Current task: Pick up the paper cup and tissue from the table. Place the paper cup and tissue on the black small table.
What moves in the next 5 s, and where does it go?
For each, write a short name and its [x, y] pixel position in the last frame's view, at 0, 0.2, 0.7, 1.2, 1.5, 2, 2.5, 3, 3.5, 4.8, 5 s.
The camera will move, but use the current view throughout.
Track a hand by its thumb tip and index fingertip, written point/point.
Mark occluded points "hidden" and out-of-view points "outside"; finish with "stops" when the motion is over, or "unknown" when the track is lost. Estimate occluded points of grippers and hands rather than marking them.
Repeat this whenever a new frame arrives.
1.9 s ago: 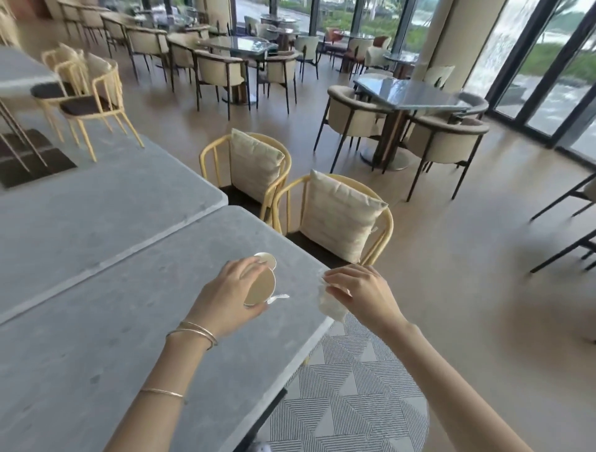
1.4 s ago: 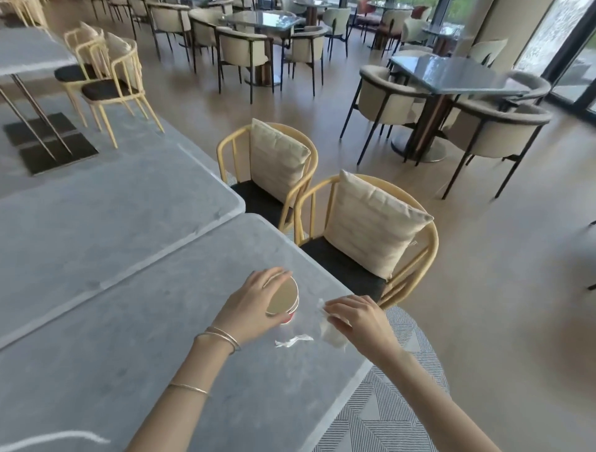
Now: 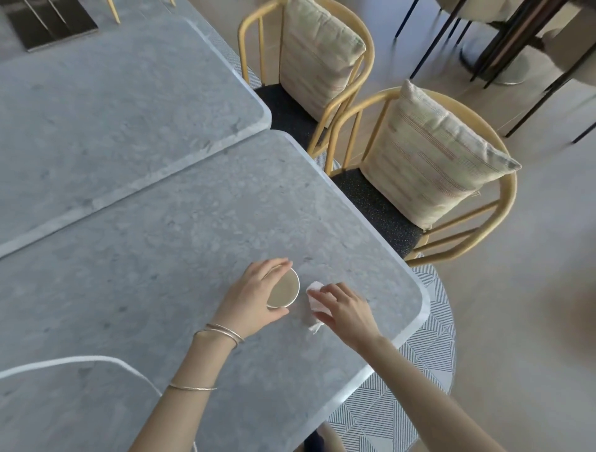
red paper cup: [283, 288] [283, 290] [336, 278] [472, 286] [378, 306] [314, 305] [322, 304] [387, 317] outside hidden hidden
crumpled white tissue: [317, 296] [319, 303] [390, 297] [517, 368] [431, 343] [350, 331] [351, 326] [428, 352] outside hidden hidden
twisted white tissue strip: [316, 326] [316, 326] [316, 326] [316, 326] [316, 326] [316, 326] [316, 326] [428, 349] hidden hidden hidden
left hand: [287, 307]/[290, 260] [287, 310]/[292, 263] [336, 297]/[352, 251] [466, 310]/[505, 260] [377, 326]/[396, 281] [312, 326]/[326, 283] [316, 324]/[335, 282] [376, 338]/[407, 299] outside unknown
right hand: [316, 321]/[312, 296] [323, 322]/[317, 310] [386, 312]/[387, 306] [503, 382]/[507, 375] [426, 359]/[427, 351] [353, 332]/[351, 321] [345, 353]/[352, 326] [421, 359]/[427, 350] outside unknown

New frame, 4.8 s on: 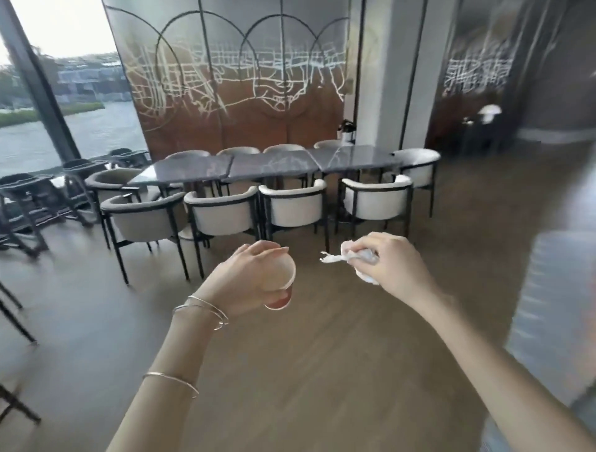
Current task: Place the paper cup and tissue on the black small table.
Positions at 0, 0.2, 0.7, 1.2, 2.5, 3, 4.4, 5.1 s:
red paper cup: [280, 275] [337, 251] [402, 189] [425, 171] [448, 140] [447, 125] [473, 116] [488, 119]
red paper cup: [278, 300] [334, 273] [400, 203] [421, 182] [447, 145] [447, 130] [471, 120] [488, 123]
crumpled white tissue: [363, 265] [406, 250] [454, 189] [466, 174] [473, 140] [470, 124] [489, 115] [503, 117]
twisted white tissue strip: [336, 257] [381, 247] [435, 190] [451, 178] [464, 145] [463, 127] [484, 118] [497, 121]
left hand: [289, 292]/[290, 247] [342, 264]/[348, 229] [405, 196]/[409, 174] [427, 176]/[432, 161] [450, 142]/[452, 133] [449, 128]/[451, 120] [474, 117]/[476, 111] [489, 120]/[490, 115]
right hand: [350, 258]/[350, 257] [397, 245]/[396, 244] [447, 185]/[444, 186] [461, 172]/[458, 172] [470, 139]/[469, 139] [467, 122]/[466, 122] [488, 114]/[486, 115] [501, 117]/[501, 117]

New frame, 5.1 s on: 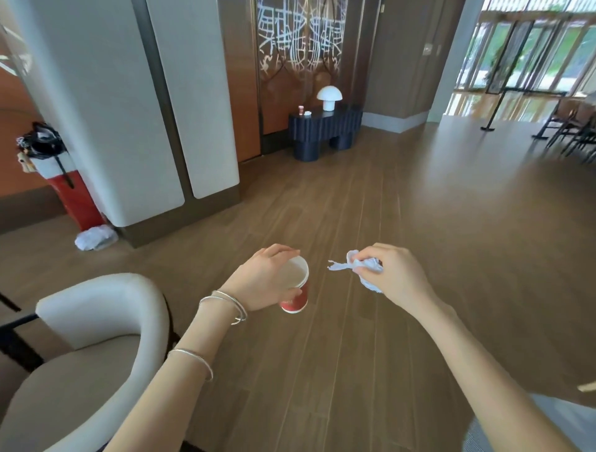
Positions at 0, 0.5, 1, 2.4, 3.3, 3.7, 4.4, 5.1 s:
red paper cup: [294, 277] [315, 223] [306, 164] [297, 120] [301, 107] [300, 104] [299, 98] [299, 92]
red paper cup: [295, 303] [318, 234] [306, 171] [297, 122] [302, 108] [300, 105] [299, 99] [300, 93]
crumpled white tissue: [367, 272] [359, 222] [342, 162] [315, 118] [317, 103] [314, 101] [311, 97] [310, 92]
twisted white tissue strip: [342, 266] [344, 216] [328, 155] [308, 113] [311, 99] [309, 98] [306, 94] [306, 89]
left hand: [300, 286]/[301, 246] [322, 224]/[319, 201] [311, 162]/[309, 147] [300, 117]/[299, 110] [304, 104]/[302, 98] [302, 101]/[301, 97] [301, 96]/[300, 92] [301, 90]/[300, 87]
right hand: [357, 265]/[353, 267] [355, 215]/[352, 216] [336, 156]/[334, 155] [312, 113]/[311, 113] [315, 99]/[314, 99] [312, 97]/[311, 98] [309, 94]/[308, 94] [308, 89]/[307, 89]

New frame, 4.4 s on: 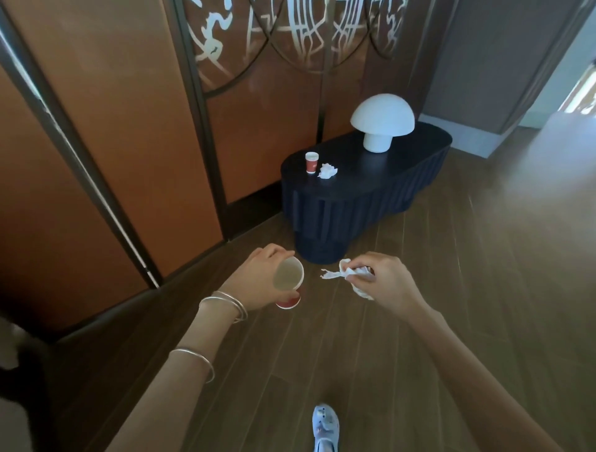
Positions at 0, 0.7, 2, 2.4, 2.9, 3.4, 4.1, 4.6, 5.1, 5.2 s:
red paper cup: [290, 276] [301, 167] [315, 134] [312, 155] [312, 164] [309, 164] [309, 164] [309, 164] hidden hidden
red paper cup: [289, 301] [303, 176] [315, 137] hidden hidden hidden [310, 167] [310, 167] hidden hidden
crumpled white tissue: [359, 280] [342, 167] [333, 138] [328, 162] [326, 171] [326, 173] [326, 173] [326, 173] hidden hidden
twisted white tissue strip: [333, 274] [328, 160] [324, 132] [321, 155] [320, 166] hidden hidden hidden hidden hidden
left hand: [300, 291]/[295, 247] [309, 167]/[304, 146] [319, 129]/[317, 121] [314, 151]/[315, 143] [314, 162]/[315, 152] [315, 152]/[318, 145] [337, 154]/[348, 151] [369, 200]/[385, 202] [400, 261]/[424, 272] [406, 273]/[431, 287]
right hand: [349, 276]/[345, 274] [336, 159]/[335, 159] [328, 132]/[328, 132] [325, 155]/[326, 155] [324, 167]/[324, 166] [326, 156]/[328, 152] [349, 163]/[360, 156] [366, 218]/[385, 215] [387, 283]/[417, 289] [390, 295]/[421, 304]

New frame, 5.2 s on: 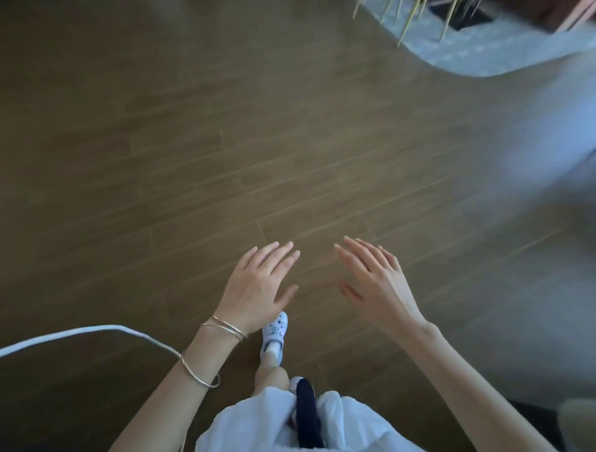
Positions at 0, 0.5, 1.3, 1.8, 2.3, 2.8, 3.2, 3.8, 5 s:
left hand: [294, 286]/[295, 251] [321, 176]/[329, 150] [414, 88]/[419, 71] [439, 57]/[444, 44] [458, 2]/outside outside outside outside outside
right hand: [343, 286]/[339, 248] [359, 188]/[365, 154] [450, 92]/[457, 72] [472, 56]/[478, 39] [485, 3]/outside outside outside outside outside

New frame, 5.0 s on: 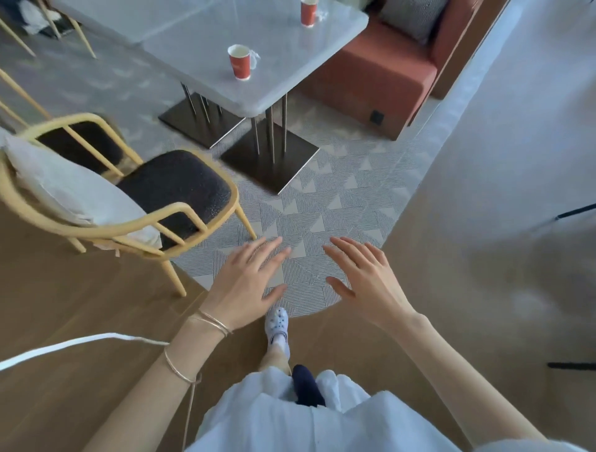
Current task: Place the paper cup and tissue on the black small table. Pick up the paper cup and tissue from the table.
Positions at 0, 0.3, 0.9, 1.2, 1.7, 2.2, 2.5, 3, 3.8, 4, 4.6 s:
red paper cup: [240, 62] [240, 62] [240, 62] [240, 62] [240, 62] [240, 62] [240, 62] [246, 62] [297, 31] [320, 22] outside
crumpled white tissue: [254, 59] [254, 59] [254, 59] [254, 59] [254, 59] [254, 59] [254, 59] [250, 60] [315, 20] [334, 13] outside
left hand: [286, 285]/[285, 248] [286, 179]/[286, 152] [289, 90]/[285, 73] [289, 63]/[283, 49] [257, 34]/[252, 25] [249, 50]/[242, 40] [247, 55]/[239, 49] [249, 57]/[242, 45] [300, 30]/[297, 14] [325, 19]/[320, 3] outside
right hand: [327, 278]/[327, 245] [317, 172]/[319, 147] [316, 82]/[315, 63] [313, 53]/[308, 36] [283, 26]/[277, 13] [259, 36]/[253, 27] [252, 58]/[243, 51] [255, 65]/[249, 61] [317, 23]/[313, 20] [337, 12]/[334, 9] outside

